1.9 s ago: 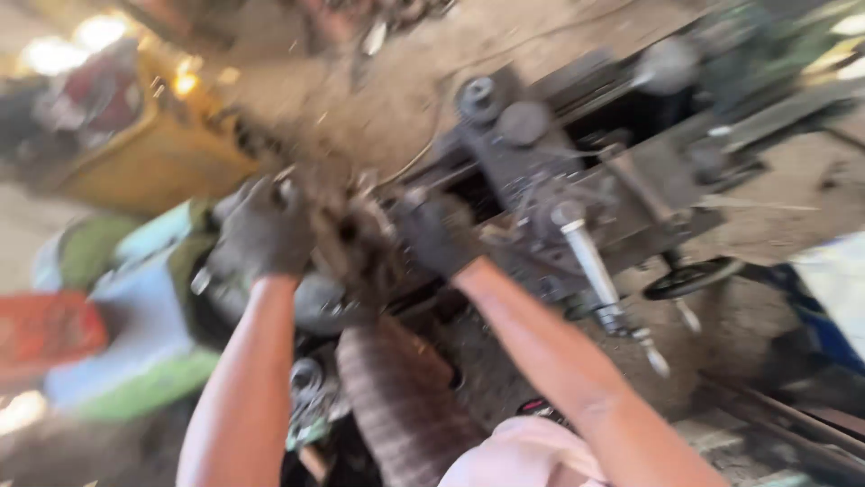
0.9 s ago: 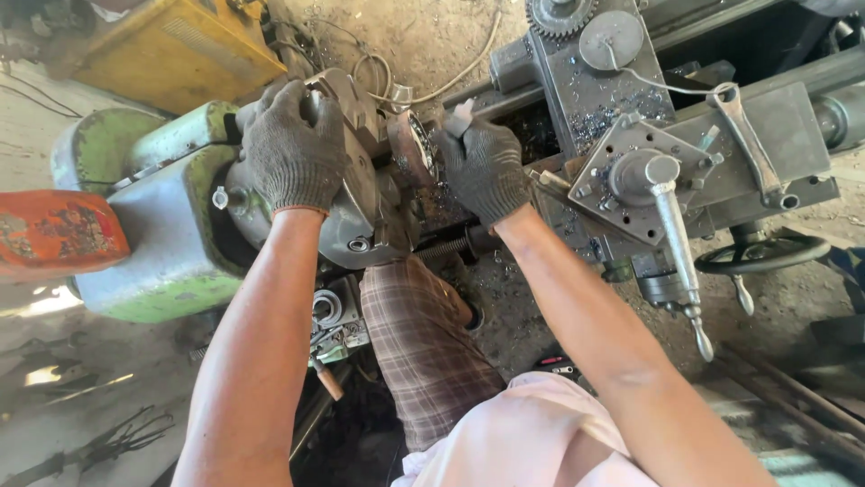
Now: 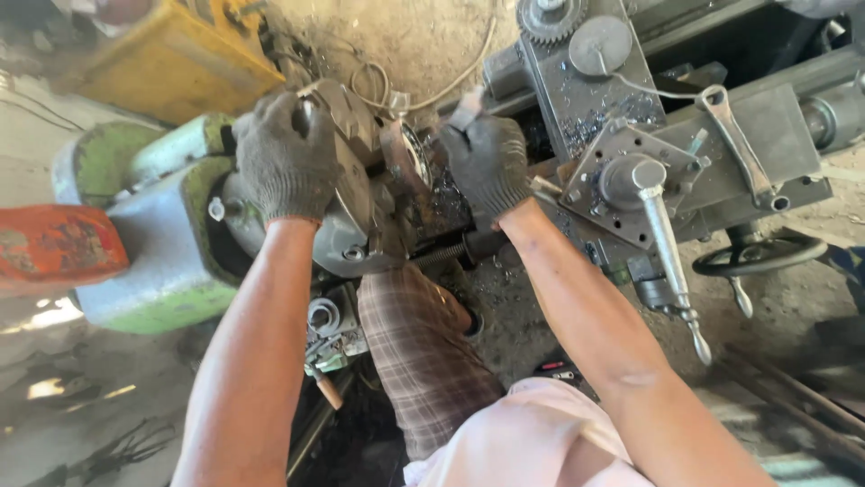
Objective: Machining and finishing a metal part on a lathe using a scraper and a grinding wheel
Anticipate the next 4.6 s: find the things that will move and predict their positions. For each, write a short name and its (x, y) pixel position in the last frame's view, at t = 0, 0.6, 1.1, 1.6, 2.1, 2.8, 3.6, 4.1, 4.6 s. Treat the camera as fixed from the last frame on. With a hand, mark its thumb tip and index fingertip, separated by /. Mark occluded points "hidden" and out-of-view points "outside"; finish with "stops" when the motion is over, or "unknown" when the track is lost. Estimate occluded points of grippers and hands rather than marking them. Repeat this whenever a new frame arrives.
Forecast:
flat metal scraper: (464, 112) (472, 105) (459, 102) (434, 98) (425, 102) (433, 115) (455, 126) (454, 136) (452, 146)
left hand: (311, 109)/(305, 137) (311, 110)/(306, 136) (314, 108)/(306, 128) (320, 108)/(308, 117) (314, 108)/(304, 109) (314, 103)/(309, 118) (314, 108)/(306, 131) (312, 109)/(304, 135) (312, 103)/(308, 129)
right hand: (441, 119)/(448, 140) (445, 112)/(463, 144) (435, 113)/(462, 148) (419, 109)/(430, 118) (405, 120)/(409, 107) (424, 122)/(431, 140) (431, 136)/(436, 139) (435, 146)/(437, 153) (435, 155)/(442, 167)

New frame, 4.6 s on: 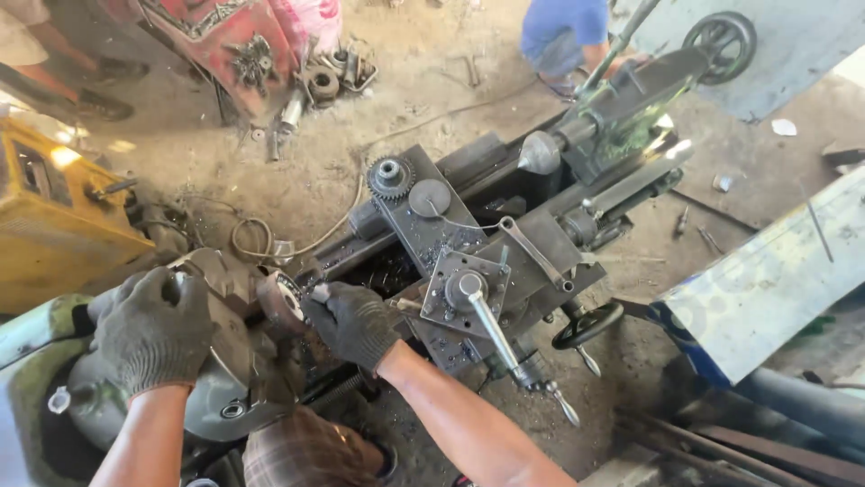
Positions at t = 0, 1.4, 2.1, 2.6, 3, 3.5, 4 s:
flat metal scraper: (319, 292) (343, 298) (336, 297) (335, 304) (340, 307) stops
right hand: (304, 302)/(313, 310) (322, 298)/(315, 305) (317, 301)/(318, 302) (317, 306)/(314, 311) (321, 305)/(316, 309) (319, 308)/(316, 310) (321, 312)/(322, 311)

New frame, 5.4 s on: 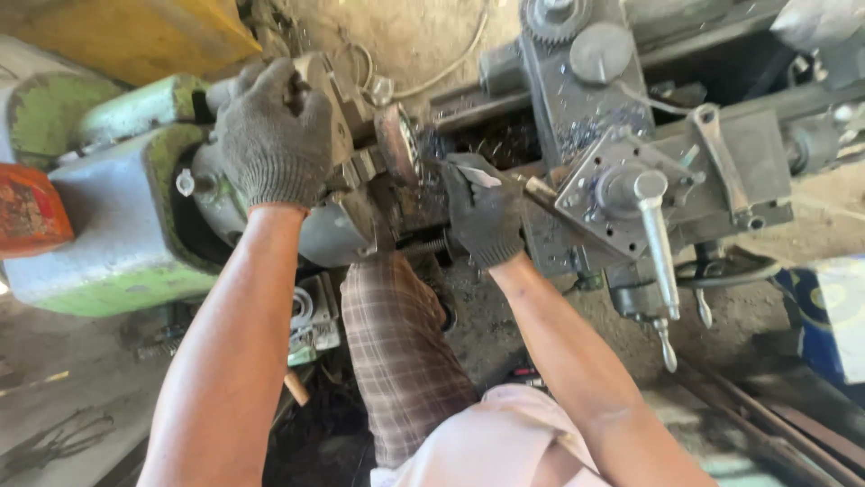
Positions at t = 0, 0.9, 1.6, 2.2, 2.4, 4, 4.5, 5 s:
flat metal scraper: (473, 174) (488, 153) (479, 169) (454, 191) (465, 189) (441, 216) stops
left hand: (314, 91)/(297, 67) (316, 75)/(284, 63) (319, 68)/(291, 68) (294, 73)/(291, 77) (295, 74)/(296, 89) unknown
right hand: (447, 168)/(440, 165) (465, 147)/(455, 156) (449, 162)/(443, 161) (446, 181)/(439, 170) (456, 178)/(450, 178) (443, 221)/(431, 192) (444, 221)/(432, 196) (445, 218)/(432, 204)

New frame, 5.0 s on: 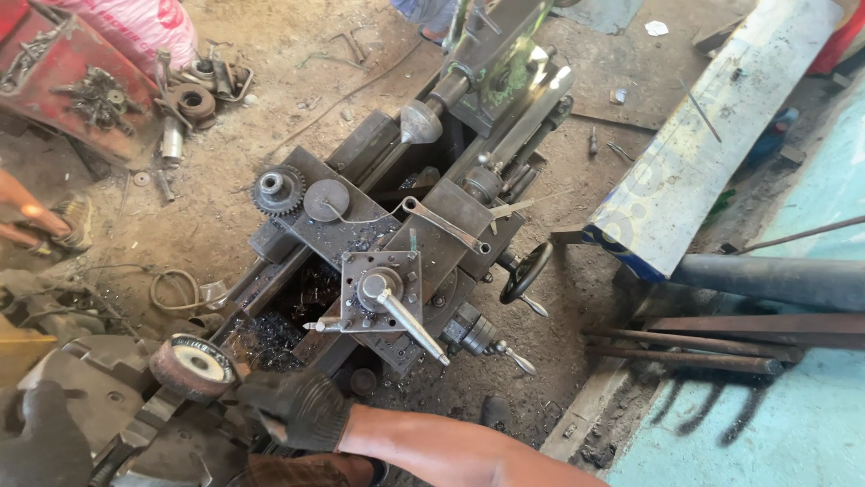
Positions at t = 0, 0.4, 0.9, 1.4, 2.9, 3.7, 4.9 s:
flat metal scraper: (259, 407) (247, 397) (239, 393) (252, 401) (256, 412) (257, 381) (294, 354)
round metal lathe chuck with workpiece: (128, 425) (125, 424) (117, 439) (107, 450) (95, 448) (91, 452) (106, 445)
left hand: (42, 394)/(72, 402) (43, 392)/(59, 411) (169, 393)/(120, 381) (39, 383)/(25, 399) (29, 383)/outside (25, 389)/(13, 399) (41, 384)/(11, 392)
right hand: (257, 407)/(237, 405) (242, 395)/(227, 385) (225, 405)/(234, 404) (228, 417)/(224, 415) (246, 404)/(232, 401) (235, 386)/(229, 387) (316, 347)/(307, 345)

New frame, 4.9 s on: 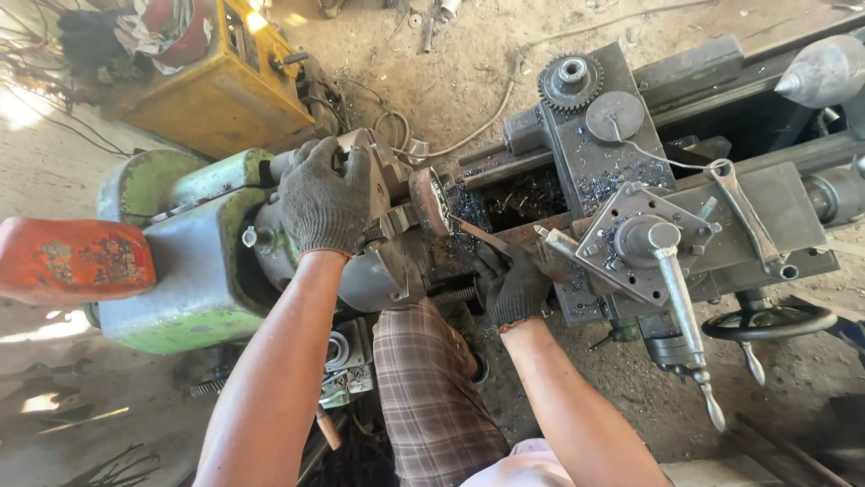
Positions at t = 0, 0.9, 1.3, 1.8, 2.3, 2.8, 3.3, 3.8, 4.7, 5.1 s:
flat metal scraper: (492, 242) (502, 244) (513, 246) (505, 252) (480, 260) (495, 244) (491, 260) (493, 264) (482, 268) (490, 245)
left hand: (360, 149)/(337, 143) (362, 151)/(339, 141) (360, 154)/(337, 141) (362, 159)/(339, 146) (360, 157)/(343, 156) (365, 160)/(342, 147) (369, 157)/(345, 147) (366, 156)/(346, 162) (366, 161)/(339, 146) (365, 161)/(345, 158)
right hand: (514, 249)/(506, 242) (491, 231)/(488, 237) (497, 231)/(498, 231) (500, 243)/(501, 244) (451, 254)/(460, 249) (474, 240)/(480, 234) (471, 237)/(477, 231) (468, 243)/(482, 238) (460, 277)/(460, 263) (464, 253)/(456, 246)

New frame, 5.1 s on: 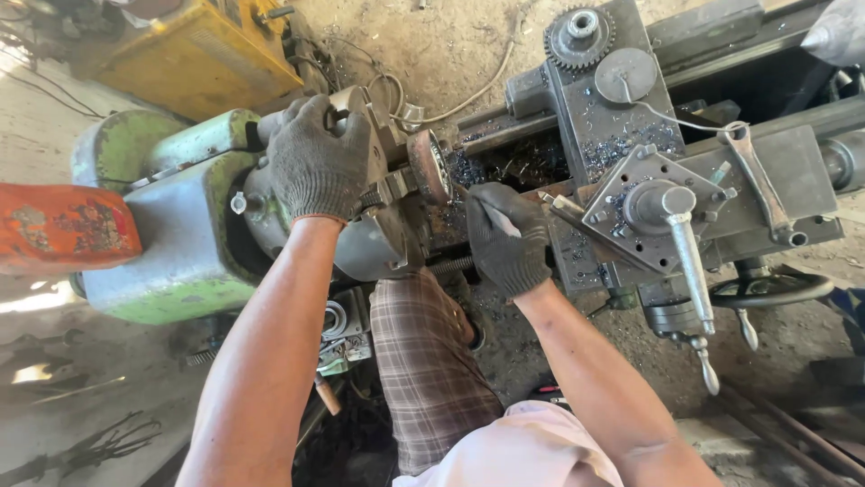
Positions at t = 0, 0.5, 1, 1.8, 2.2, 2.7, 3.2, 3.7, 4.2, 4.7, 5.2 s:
flat metal scraper: (492, 212) (490, 195) (484, 208) (513, 203) (516, 200) (512, 198) (496, 201) (496, 190) (496, 195) (503, 200) (514, 202)
left hand: (359, 120)/(338, 117) (359, 99)/(335, 136) (356, 88)/(333, 131) (366, 143)/(334, 115) (366, 139)/(331, 110) (367, 136)/(332, 109) (369, 136)/(336, 117) (369, 133)/(334, 109) stops
right hand: (464, 221)/(456, 214) (471, 186)/(464, 190) (466, 206)/(485, 226) (470, 193)/(485, 185) (488, 183)/(492, 188) (497, 193)/(496, 194) (466, 186)/(475, 188) (461, 182)/(465, 183) (474, 182)/(479, 203) (458, 186)/(464, 188) (477, 183)/(479, 189)

